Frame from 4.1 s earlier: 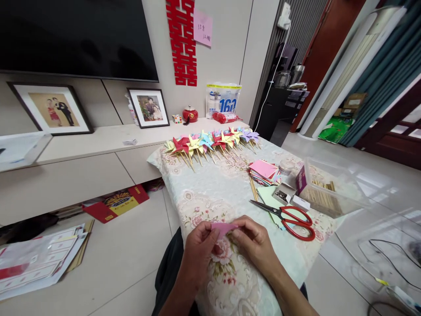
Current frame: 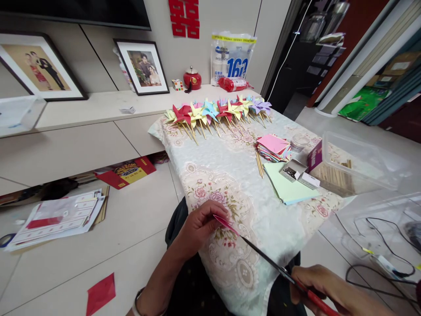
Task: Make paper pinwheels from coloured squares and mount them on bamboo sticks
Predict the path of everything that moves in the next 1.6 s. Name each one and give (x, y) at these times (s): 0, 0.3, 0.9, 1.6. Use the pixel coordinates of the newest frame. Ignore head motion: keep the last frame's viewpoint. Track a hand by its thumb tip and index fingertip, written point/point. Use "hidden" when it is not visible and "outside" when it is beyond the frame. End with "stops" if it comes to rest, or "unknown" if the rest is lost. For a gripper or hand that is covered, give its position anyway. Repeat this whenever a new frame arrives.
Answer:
pink paper square: (226, 225) (227, 224) (229, 222) (235, 226)
left hand: (225, 220)/(227, 221) (227, 219)/(229, 220) (230, 220)/(231, 221) (236, 226)/(239, 228)

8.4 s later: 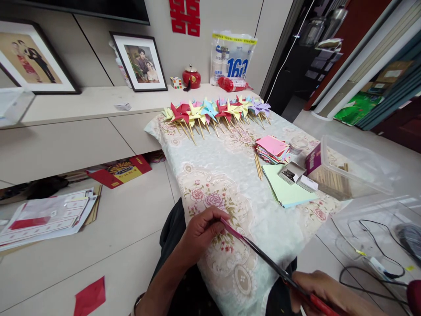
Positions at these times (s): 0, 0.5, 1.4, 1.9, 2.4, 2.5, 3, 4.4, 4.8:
pink paper square: (231, 230) (231, 229) (235, 225) (233, 215) (233, 172) (232, 172) (233, 179) (239, 185) (234, 181)
red-handled scissors: hidden hidden (295, 199) (288, 192) stops
left hand: (225, 223)/(229, 220) (227, 225)/(232, 222) (228, 218)/(229, 217) (232, 213)/(230, 215) (233, 174)/(229, 176) (233, 173)/(229, 174) (227, 175)/(229, 172) (234, 182)/(235, 179) (228, 179)/(225, 182)

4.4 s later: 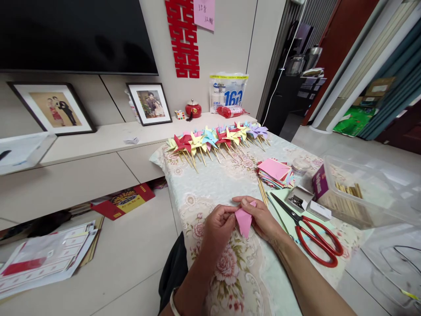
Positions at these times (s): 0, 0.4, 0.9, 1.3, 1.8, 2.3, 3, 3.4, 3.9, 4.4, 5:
pink paper square: (244, 219) (237, 215) (237, 217) (236, 217) (235, 216) (234, 217) (240, 213) (242, 210) (233, 208) (232, 210) (232, 211)
left hand: (238, 215)/(239, 212) (232, 212)/(229, 216) (232, 214)/(230, 218) (230, 213)/(228, 217) (230, 213)/(228, 217) (229, 212)/(227, 216) (233, 213)/(233, 206) (242, 222)/(240, 201) (227, 211)/(220, 200) (224, 213)/(222, 197) (219, 218)/(227, 208)
right hand: (240, 200)/(233, 201) (247, 198)/(236, 201) (245, 205)/(237, 200) (243, 206)/(238, 200) (244, 207)/(237, 200) (241, 207)/(237, 199) (242, 215)/(236, 199) (244, 210)/(240, 197) (242, 213)/(235, 198) (240, 209)/(239, 193) (243, 211)/(238, 194)

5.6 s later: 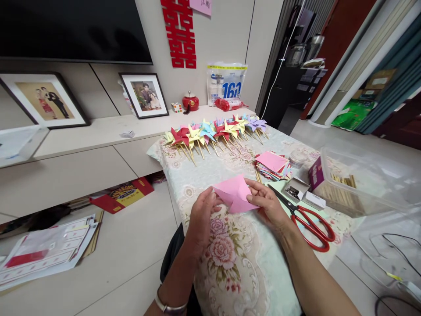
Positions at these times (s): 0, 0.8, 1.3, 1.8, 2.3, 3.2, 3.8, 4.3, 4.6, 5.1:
pink paper square: (236, 194) (236, 198) (232, 200) (233, 200) (233, 196) (237, 184) (231, 188) (231, 190) stops
left hand: (214, 192)/(215, 188) (224, 194)/(236, 211) (233, 202)/(232, 199) (235, 203)/(232, 199) (234, 197)/(233, 192) (242, 189)/(243, 182) (231, 189)/(231, 186) (231, 197)/(231, 192) stops
right hand: (246, 198)/(240, 180) (246, 198)/(240, 182) (250, 190)/(241, 184) (246, 196)/(238, 185) (247, 192)/(240, 185) (248, 195)/(239, 193) (240, 199)/(234, 199) (236, 200)/(236, 204) (237, 202)/(241, 206) (237, 202)/(242, 207)

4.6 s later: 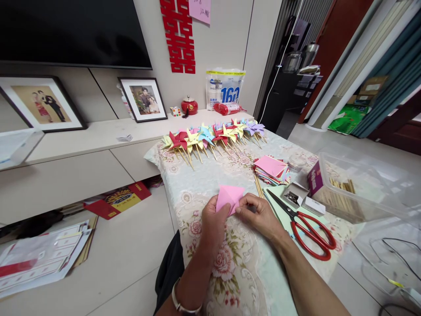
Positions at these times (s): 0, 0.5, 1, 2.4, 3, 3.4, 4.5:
pink paper square: (230, 198) (231, 198) (231, 198) (239, 215) (242, 206) (240, 204) (221, 204)
left hand: (231, 204)/(230, 198) (231, 204)/(230, 197) (232, 204)/(229, 197) (235, 216)/(235, 206) (237, 197)/(234, 193) (246, 209)/(242, 201) (226, 205)/(224, 202)
right hand: (235, 208)/(239, 213) (236, 209)/(241, 213) (236, 208)/(241, 214) (238, 216)/(233, 191) (243, 206)/(241, 184) (242, 206)/(241, 185) (236, 215)/(232, 214)

